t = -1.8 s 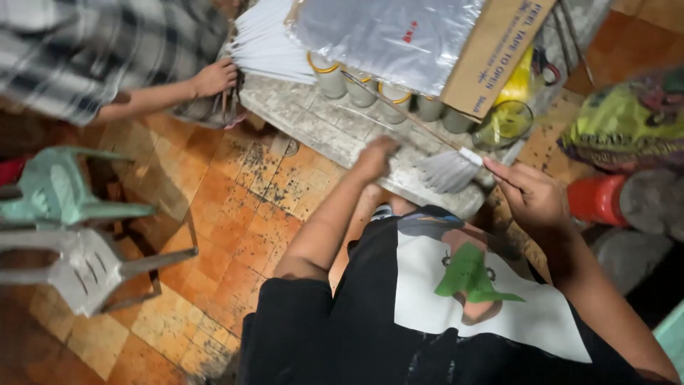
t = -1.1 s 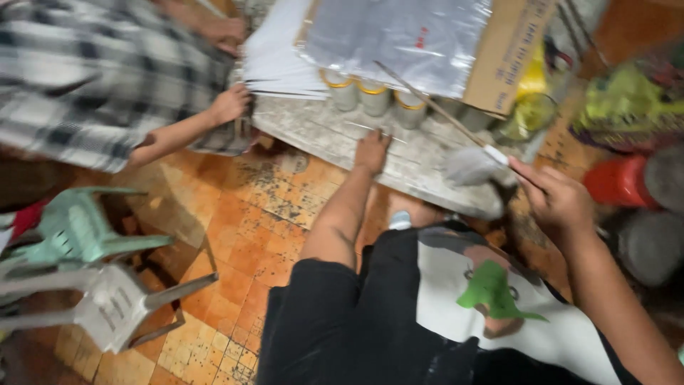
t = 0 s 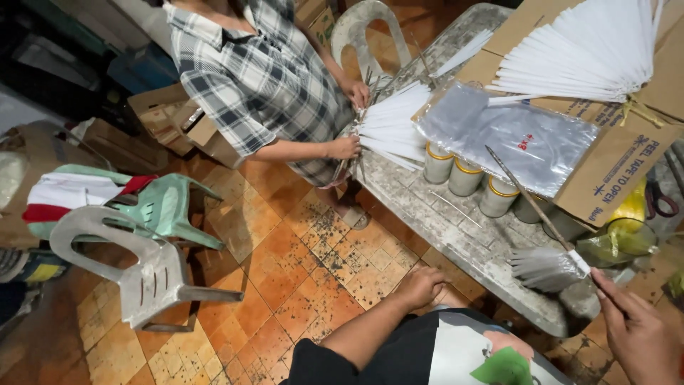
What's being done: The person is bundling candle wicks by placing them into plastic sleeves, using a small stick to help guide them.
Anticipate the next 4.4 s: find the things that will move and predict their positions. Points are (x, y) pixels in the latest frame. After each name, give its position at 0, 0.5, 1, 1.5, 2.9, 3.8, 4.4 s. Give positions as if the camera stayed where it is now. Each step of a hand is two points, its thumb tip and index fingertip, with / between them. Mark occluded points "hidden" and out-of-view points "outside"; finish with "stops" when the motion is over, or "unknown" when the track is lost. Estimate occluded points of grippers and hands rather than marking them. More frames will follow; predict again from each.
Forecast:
long wooden stick: (554, 230) (546, 233) (553, 236) (597, 275) (604, 224) (631, 257) (648, 249)
bunch of thin white candles: (549, 268) (542, 269) (546, 265) (552, 270) (551, 246) (569, 271) (584, 269)
left hand: (442, 285)/(454, 279) (445, 289)/(453, 285) (487, 249)/(492, 246) (559, 272)/(544, 257) (555, 238)/(546, 230) (595, 260)/(591, 250) (621, 255)/(610, 242)
right hand: (601, 296)/(597, 272) (586, 294)/(589, 270) (600, 291)/(593, 262) (608, 291)/(586, 276) outside (539, 274)/(543, 243) (558, 281)/(562, 240)

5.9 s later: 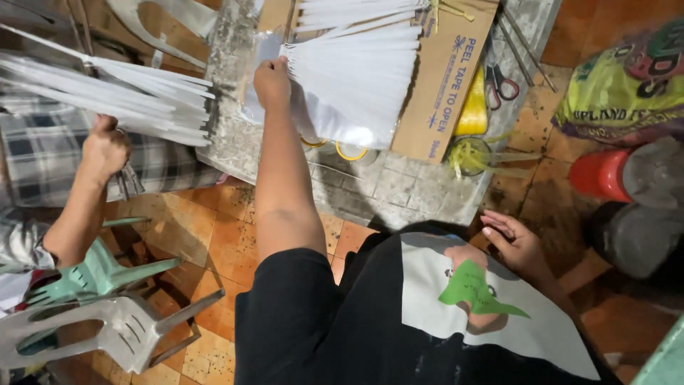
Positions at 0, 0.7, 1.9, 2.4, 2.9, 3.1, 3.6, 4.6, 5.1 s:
bunch of thin white candles: (351, 80) (366, 116) stops
yellow plastic tie strip: hidden hidden hidden (502, 164) (531, 163) (560, 163) (467, 225) (368, 226) (360, 229)
left hand: (278, 57)/(284, 71) (309, 99)/(299, 86) (447, 179)/(439, 180) (471, 190)/(449, 151) (473, 172)/(480, 164) (471, 171)/(478, 164) (436, 214)/(435, 209) (361, 233)/(360, 230) (353, 240)/(349, 234)
right hand: (487, 232)/(486, 214) (509, 221)/(512, 206) (496, 220)/(490, 200) (475, 172)/(467, 168) (563, 144)/(555, 142) (622, 144)/(620, 141) (524, 223)/(512, 222) (379, 227)/(376, 212) (367, 230)/(370, 224)

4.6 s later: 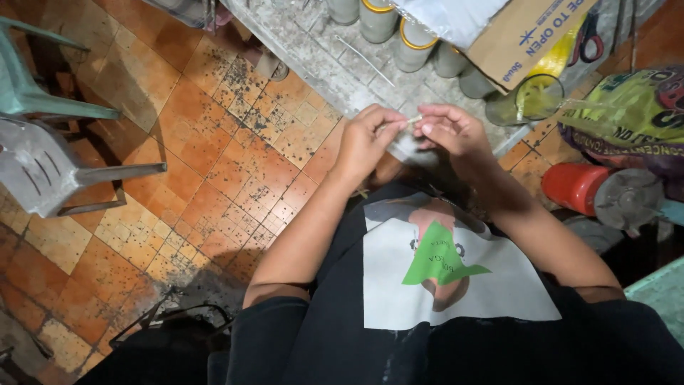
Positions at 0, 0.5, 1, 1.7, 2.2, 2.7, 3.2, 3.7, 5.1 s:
small thin white stick: (366, 61) (366, 61) (366, 61) (366, 61) (366, 61) (366, 61) (366, 61) hidden (432, 106)
yellow plastic tie strip: (411, 121) (408, 118) (415, 119) (380, 190) (361, 171) (342, 154) (325, 137) (314, 130) (414, 135)
left hand: (405, 124)/(405, 120) (399, 125)/(399, 117) (408, 130)/(407, 120) (417, 131)/(415, 127) (296, 127)/(299, 100) (372, 149)/(370, 135) (304, 138)/(307, 138) (289, 130)/(292, 131) (433, 96)/(433, 96)
right hand: (422, 127)/(422, 111) (408, 126)/(410, 122) (425, 124)/(425, 120) (417, 133)/(417, 117) (393, 142)/(394, 141) (370, 142)/(368, 141) (353, 84)/(352, 77) (374, 79)/(365, 68) (459, 142)/(455, 125)

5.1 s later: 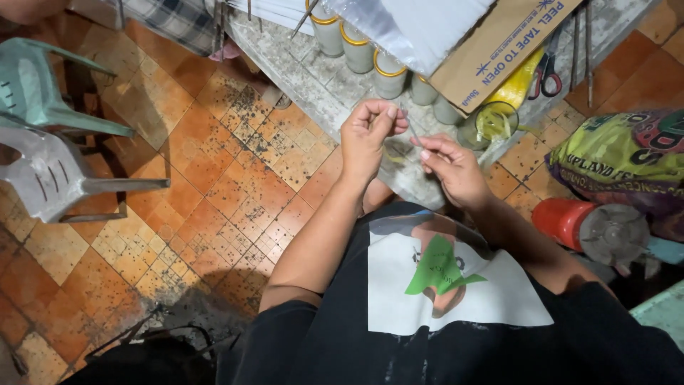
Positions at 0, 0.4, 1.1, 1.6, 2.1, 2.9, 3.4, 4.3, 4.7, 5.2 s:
long wooden stick: (303, 18) (303, 18) (303, 18) (303, 18) (303, 18) (303, 18) (303, 18) outside outside outside
bunch of thin white candles: (433, 21) (433, 21) (433, 21) (433, 21) (433, 21) (433, 21) (433, 21) (404, 8) outside (469, 35)
small thin white stick: (409, 128) (416, 133) (424, 138) (424, 139) (422, 147) (408, 139) (406, 137) (416, 137) stops
yellow plastic tie strip: (391, 153) (407, 122) (408, 160) (405, 165) (406, 163) (379, 133) stops
left hand: (392, 107)/(394, 108) (401, 114)/(403, 114) (409, 121)/(411, 121) (410, 125)/(411, 124) (410, 131)/(409, 124) (349, 108)/(347, 102) (367, 142)/(368, 137) (311, 14)/outside outside/(318, 3) outside
right hand: (421, 153)/(419, 138) (432, 157)/(427, 141) (442, 160)/(437, 145) (443, 162)/(438, 146) (443, 162)/(435, 149) (429, 151)/(415, 139) (416, 148)/(410, 136) (424, 191)/(434, 175) (431, 204)/(441, 189) (518, 197)/(534, 176)

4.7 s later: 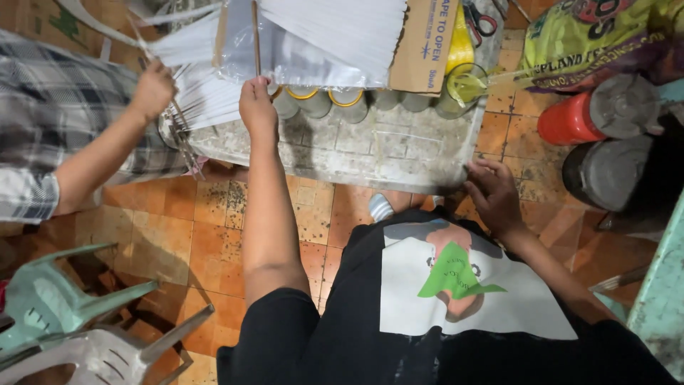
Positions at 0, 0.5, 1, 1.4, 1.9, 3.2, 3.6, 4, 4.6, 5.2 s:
long wooden stick: (255, 34) (328, 22) (420, 89) (439, 165) (440, 158) (566, 158) (593, 171) (547, 187) (537, 171) (504, 141)
bunch of thin white candles: (337, 32) (418, 30) (464, 110) (461, 170) (451, 168) (444, 170) (451, 169) (442, 175) (428, 172) (429, 158)
small thin white stick: (411, 133) (411, 133) (411, 133) (411, 133) (411, 133) (411, 133) (411, 133) (411, 133) (403, 145) (365, 162)
yellow plastic tie strip: (376, 152) (376, 152) (376, 152) (376, 152) (376, 152) (376, 152) (376, 152) (376, 152) (380, 173) hidden
left hand: (259, 81)/(270, 85) (317, 53)/(324, 57) (334, 162)/(335, 164) (368, 186)/(359, 183) (368, 165)/(358, 167) (437, 163)/(440, 158) (457, 171)/(459, 163) (388, 122)/(393, 126) (377, 155)/(380, 151) (336, 170)/(333, 174)
right hand: (469, 183)/(469, 164) (565, 130)/(565, 104) unknown

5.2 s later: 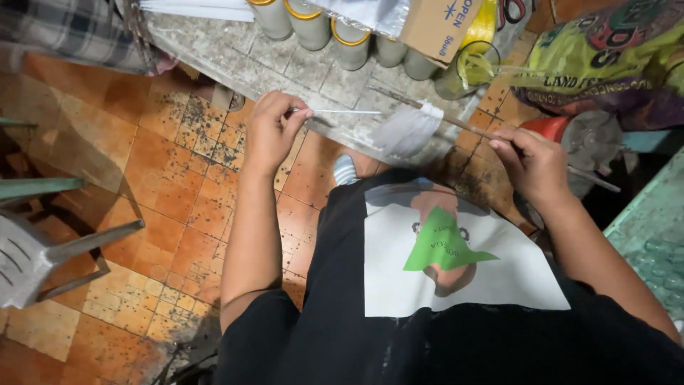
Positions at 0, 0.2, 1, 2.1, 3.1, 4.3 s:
long wooden stick: (486, 135) (486, 131) (478, 136) (485, 140) (479, 134) (475, 127)
bunch of thin white candles: (409, 129) (407, 129) (402, 132) (406, 129) (399, 114) (385, 101)
small thin white stick: (345, 111) (362, 111) (373, 102) (381, 102) (450, 98) (433, 69)
left hand: (311, 110)/(306, 113) (329, 103)/(322, 109) (351, 98)/(341, 99) (358, 97)/(347, 96) (394, 97)/(393, 96) (365, 95)/(370, 90)
right hand: (495, 142)/(495, 135) (492, 140)/(494, 132) (486, 143)/(487, 134) (495, 148)/(495, 139) (473, 134)/(466, 125) (556, 171)/(551, 147)

